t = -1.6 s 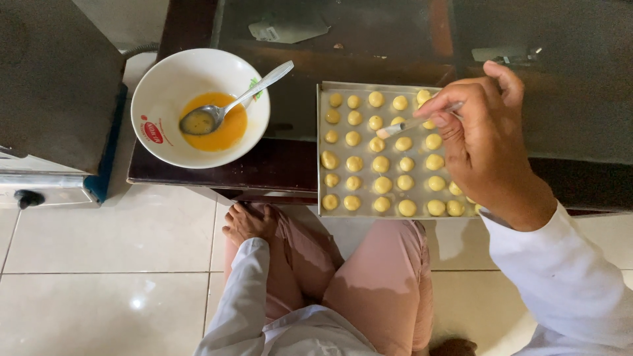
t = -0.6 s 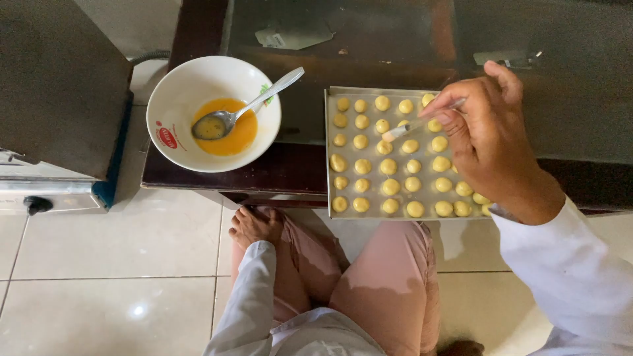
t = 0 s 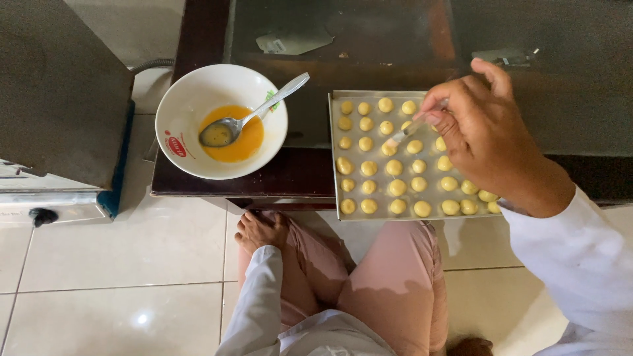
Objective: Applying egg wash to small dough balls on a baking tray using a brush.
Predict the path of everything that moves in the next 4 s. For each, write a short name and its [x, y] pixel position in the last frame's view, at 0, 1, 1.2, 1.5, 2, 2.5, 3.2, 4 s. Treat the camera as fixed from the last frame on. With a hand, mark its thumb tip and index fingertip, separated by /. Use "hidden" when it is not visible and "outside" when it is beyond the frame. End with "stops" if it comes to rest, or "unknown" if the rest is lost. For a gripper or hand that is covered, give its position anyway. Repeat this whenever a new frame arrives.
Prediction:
small clear-handled brush: [415, 125] [307, 89] [355, 81] [444, 86] [431, 98] [415, 105] [422, 97] [433, 84]
right hand: [430, 112]/[431, 105] [320, 63]/[324, 62] [388, 51]/[380, 52] [464, 70]/[467, 66] [443, 91]/[443, 85] [433, 91]/[432, 87] [437, 84]/[436, 81] [447, 74]/[446, 69]

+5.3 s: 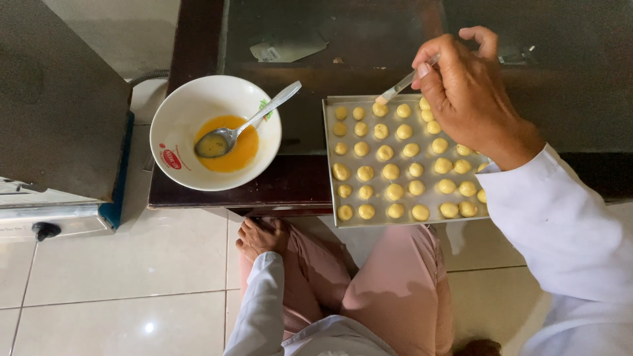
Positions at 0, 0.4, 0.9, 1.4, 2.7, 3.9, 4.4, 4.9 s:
small clear-handled brush: [408, 80] [411, 82] [406, 80] [413, 91] [340, 104] [443, 88] [440, 94] [436, 91]
right hand: [424, 67]/[421, 65] [428, 67]/[424, 65] [424, 65]/[421, 62] [433, 80]/[430, 77] [375, 76]/[367, 81] [456, 87]/[455, 81] [460, 82]/[457, 80] [446, 81]/[447, 79]

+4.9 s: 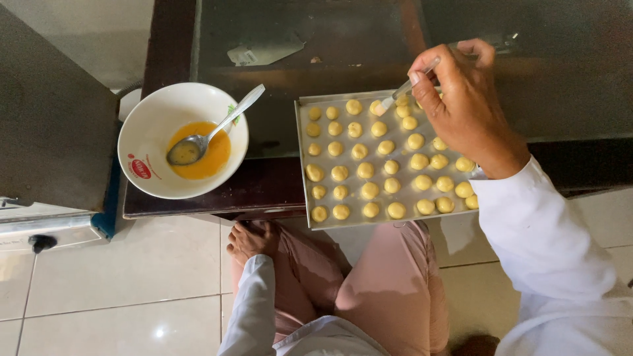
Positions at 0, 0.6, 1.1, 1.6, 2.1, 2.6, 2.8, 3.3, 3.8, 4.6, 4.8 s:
small clear-handled brush: [408, 85] [408, 72] [402, 77] [412, 76] [414, 79] [410, 84] [424, 91] [412, 106] [417, 111] [402, 107] [399, 111]
right hand: [417, 74]/[418, 72] [418, 55]/[416, 55] [413, 62]/[409, 62] [424, 59]/[421, 59] [423, 66]/[421, 64] [421, 71]/[419, 70] [436, 79]/[431, 78] [424, 96]/[421, 93] [433, 101]/[428, 100] [411, 95]/[408, 95] [409, 99]/[406, 99]

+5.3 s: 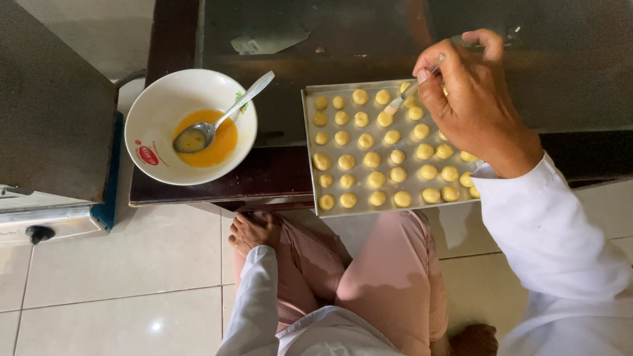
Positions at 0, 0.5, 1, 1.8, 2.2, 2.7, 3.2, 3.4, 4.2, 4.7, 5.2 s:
small clear-handled brush: [413, 86] [403, 84] [408, 84] [417, 86] [426, 85] [427, 92] [384, 77] [255, 98] [275, 92] [451, 102] [436, 116]
right hand: [424, 73]/[421, 73] [411, 65]/[412, 67] [412, 65]/[416, 66] [421, 73]/[426, 73] [429, 68]/[437, 72] [436, 75]/[446, 75] [386, 64]/[394, 61] [254, 91]/[258, 87] [289, 57]/[296, 71] [474, 77]/[472, 84] [447, 102]/[449, 105]

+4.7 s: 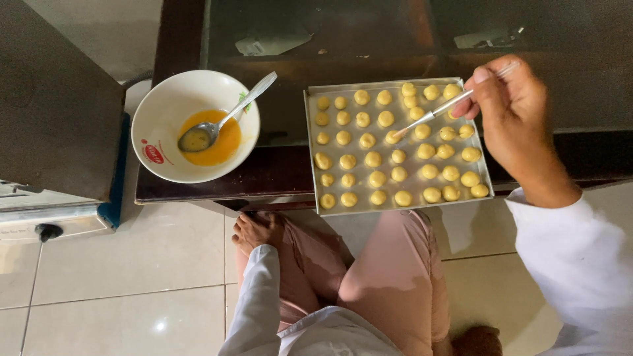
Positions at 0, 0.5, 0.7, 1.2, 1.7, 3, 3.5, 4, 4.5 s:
small clear-handled brush: [453, 102] [438, 116] [432, 121] [430, 114] [431, 121] [435, 122] [444, 145] [440, 148] [434, 137]
right hand: [477, 77]/[475, 83] [450, 102]/[452, 104] [444, 105]/[446, 109] [436, 99]/[441, 105] [439, 104]/[442, 112] [443, 107]/[445, 112] [452, 134]/[457, 137] [446, 135]/[452, 141] [436, 118]/[446, 127]

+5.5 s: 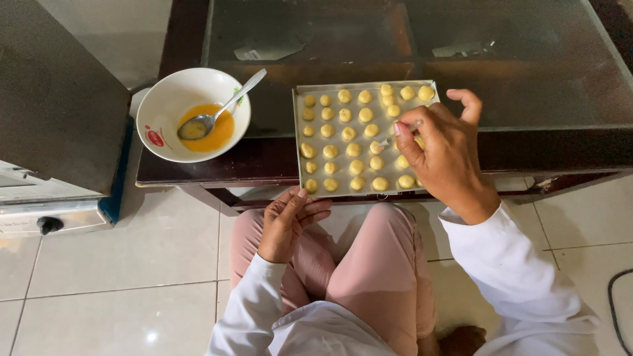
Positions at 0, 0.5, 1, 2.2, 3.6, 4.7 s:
small clear-handled brush: [400, 134] [392, 133] [397, 156] [392, 158] [247, 105] [408, 87]
left hand: [300, 193]/[310, 190] [295, 204]/[302, 197] [288, 213]/[296, 202] [291, 214]/[292, 203] [296, 220]/[298, 204] [283, 208]/[289, 198]
right hand: [396, 123]/[405, 126] [391, 123]/[398, 126] [395, 146]/[401, 149] [394, 148]/[399, 150] [237, 91]/[252, 97] [410, 77]/[416, 79]

